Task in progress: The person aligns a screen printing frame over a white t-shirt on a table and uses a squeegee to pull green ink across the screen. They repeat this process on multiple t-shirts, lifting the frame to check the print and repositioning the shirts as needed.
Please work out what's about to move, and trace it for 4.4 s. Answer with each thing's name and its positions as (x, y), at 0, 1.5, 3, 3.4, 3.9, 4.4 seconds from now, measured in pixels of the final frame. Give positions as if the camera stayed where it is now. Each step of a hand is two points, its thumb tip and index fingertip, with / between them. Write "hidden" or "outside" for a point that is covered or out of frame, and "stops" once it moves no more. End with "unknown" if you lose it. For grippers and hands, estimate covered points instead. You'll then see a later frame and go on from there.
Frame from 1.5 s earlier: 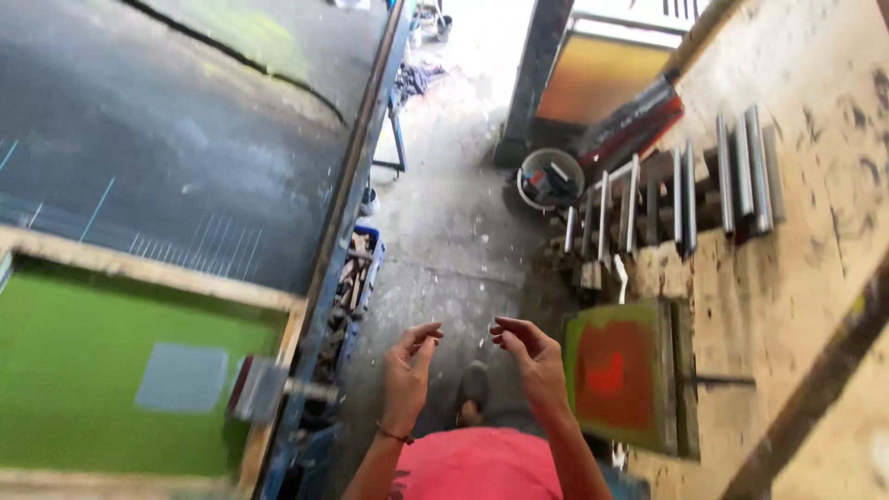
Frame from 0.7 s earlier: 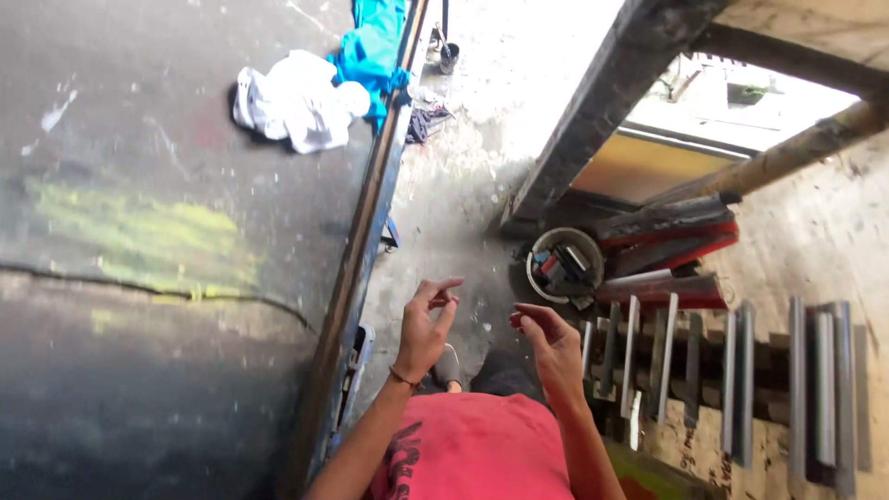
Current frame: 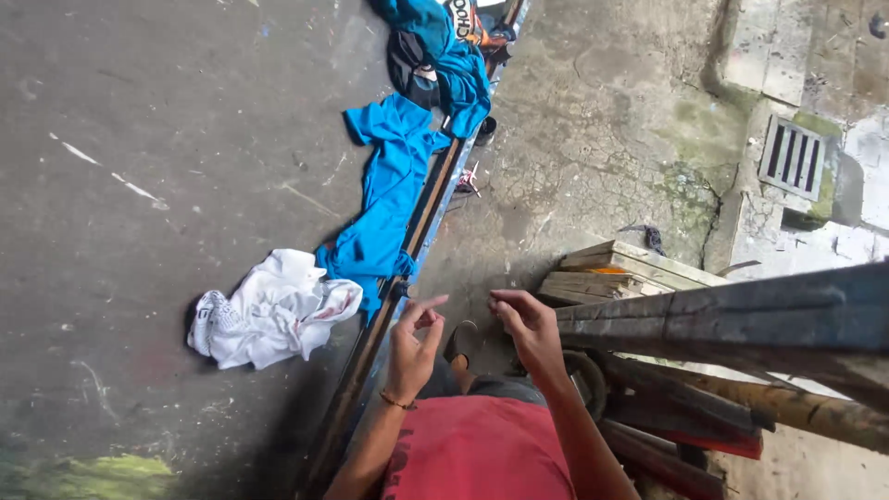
left hand: (435, 319)/(444, 297) (410, 298)/(415, 281) (426, 306)/(420, 302) (405, 346)/(394, 337) (418, 418)/(402, 419) (417, 463)/(403, 463)
right hand: (499, 304)/(490, 292) (475, 243)/(466, 242) (420, 216)/(408, 218) (387, 289)/(381, 297) (363, 365)/(362, 375) (356, 429)/(357, 440)

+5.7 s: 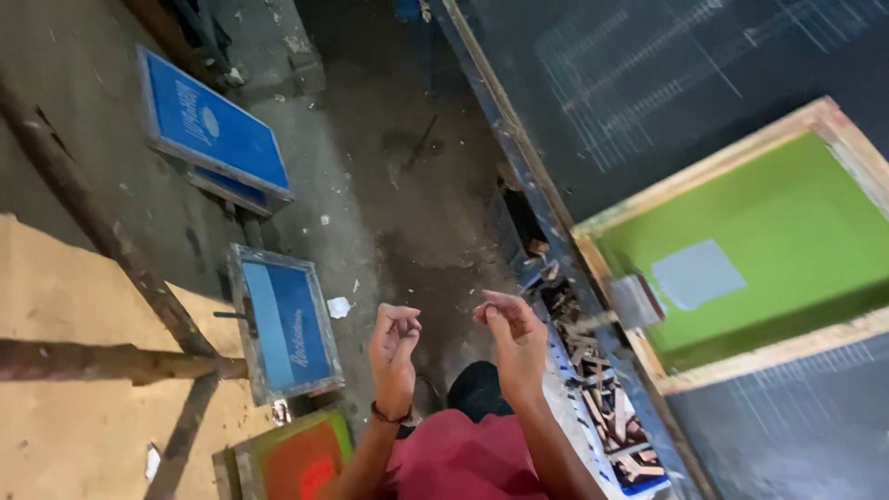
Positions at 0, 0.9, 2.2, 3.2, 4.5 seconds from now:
left hand: (415, 333)/(420, 321) (400, 264)/(404, 257) (391, 109)/(393, 106) (443, 37)/(456, 14) (444, 42)/(458, 17)
right hand: (493, 310)/(484, 299) (477, 249)/(470, 241) (471, 121)/(483, 109) (490, 102)/(523, 96) (491, 143)/(525, 144)

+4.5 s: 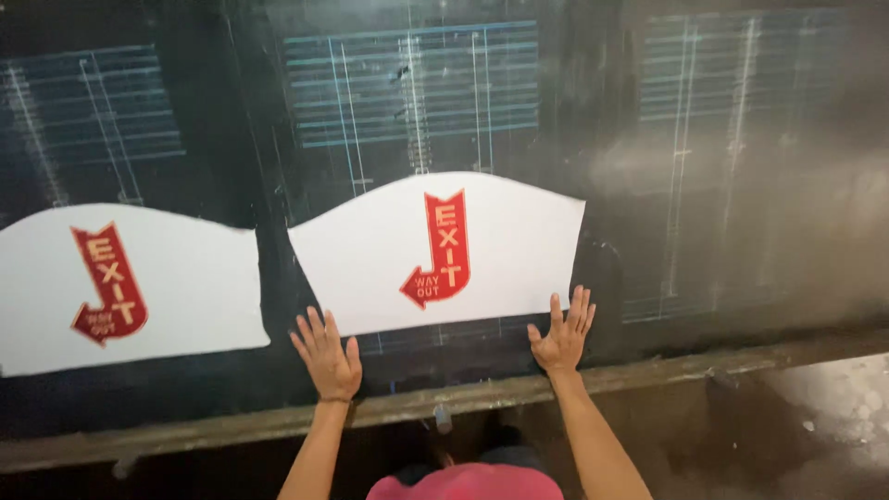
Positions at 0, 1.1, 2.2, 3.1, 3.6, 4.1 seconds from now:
left hand: (353, 338)/(328, 311) (537, 325)/(533, 292) (592, 216)/(586, 182) (581, 209)/(561, 180) (589, 216)/(576, 184) (588, 218)/(574, 186)
right hand: (529, 325)/(555, 293) (576, 305)/(591, 274) (648, 209)/(663, 176) (635, 203)/(653, 166) (631, 207)/(646, 171) (630, 209)/(645, 174)

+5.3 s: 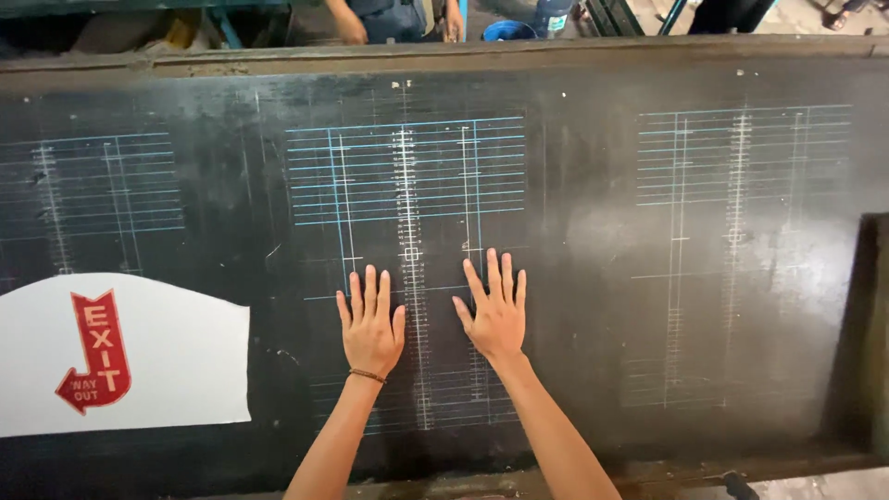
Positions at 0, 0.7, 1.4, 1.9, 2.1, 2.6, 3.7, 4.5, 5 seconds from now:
left hand: (403, 304)/(387, 272) (400, 305)/(385, 274) (401, 304)/(386, 273) (403, 301)/(388, 270) (407, 297)/(390, 266) (415, 285)/(396, 251) (419, 350)/(413, 313) (248, 398)/(236, 372) (152, 413)/(145, 385)
right hand: (454, 296)/(466, 261) (454, 296)/(465, 261) (454, 296)/(465, 260) (457, 294)/(468, 258) (459, 290)/(470, 255) (463, 278)/(475, 240) (474, 323)/(504, 294) (314, 381)/(317, 342) (209, 409)/(215, 370)

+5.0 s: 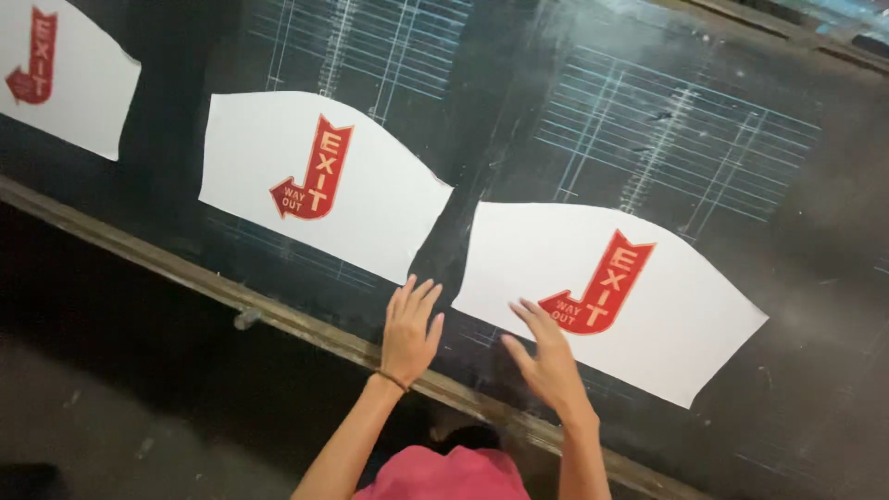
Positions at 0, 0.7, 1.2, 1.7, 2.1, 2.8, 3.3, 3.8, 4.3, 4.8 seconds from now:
left hand: (442, 320)/(441, 293) (326, 299)/(328, 274) (248, 275)/(249, 253) (214, 261)/(215, 238) (109, 221)/(112, 198) (93, 205)/(93, 180) (154, 261)/(149, 233) (274, 329)/(271, 302) (330, 366)/(331, 335) (254, 320)/(264, 280)
right hand: (506, 344)/(512, 309) (357, 322)/(368, 292) (284, 288)/(292, 262) (250, 261)/(256, 231) (140, 240)/(149, 212) (144, 221)/(150, 199) (185, 260)/(191, 236) (304, 355)/(303, 326) (357, 381)/(352, 352) (290, 315)/(286, 293)

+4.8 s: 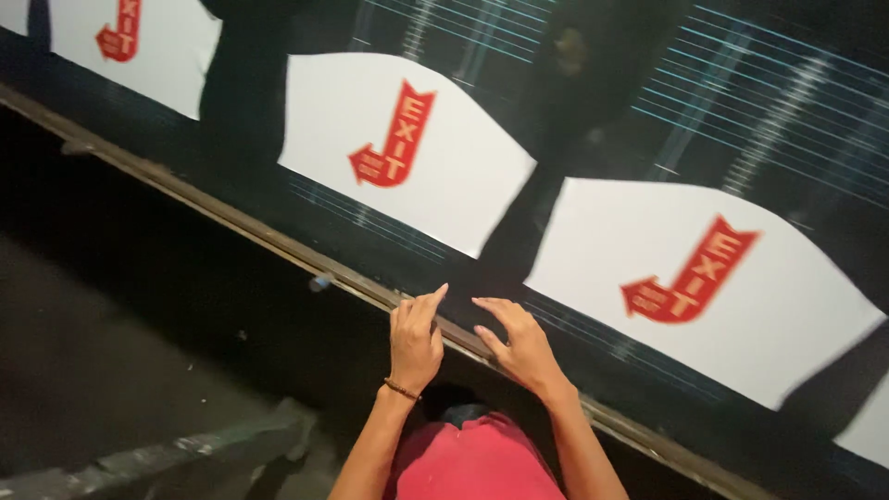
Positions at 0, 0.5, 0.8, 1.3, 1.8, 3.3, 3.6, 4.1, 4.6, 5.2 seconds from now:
left hand: (432, 322)/(448, 285) (345, 238)/(363, 209) (327, 212)/(347, 184) (175, 166)/(198, 149) (70, 129)/(86, 107) outside outside outside outside outside
right hand: (478, 329)/(472, 303) (377, 243)/(376, 221) (356, 220)/(357, 200) (199, 174)/(204, 156) (88, 131)/(96, 117) outside outside outside outside outside

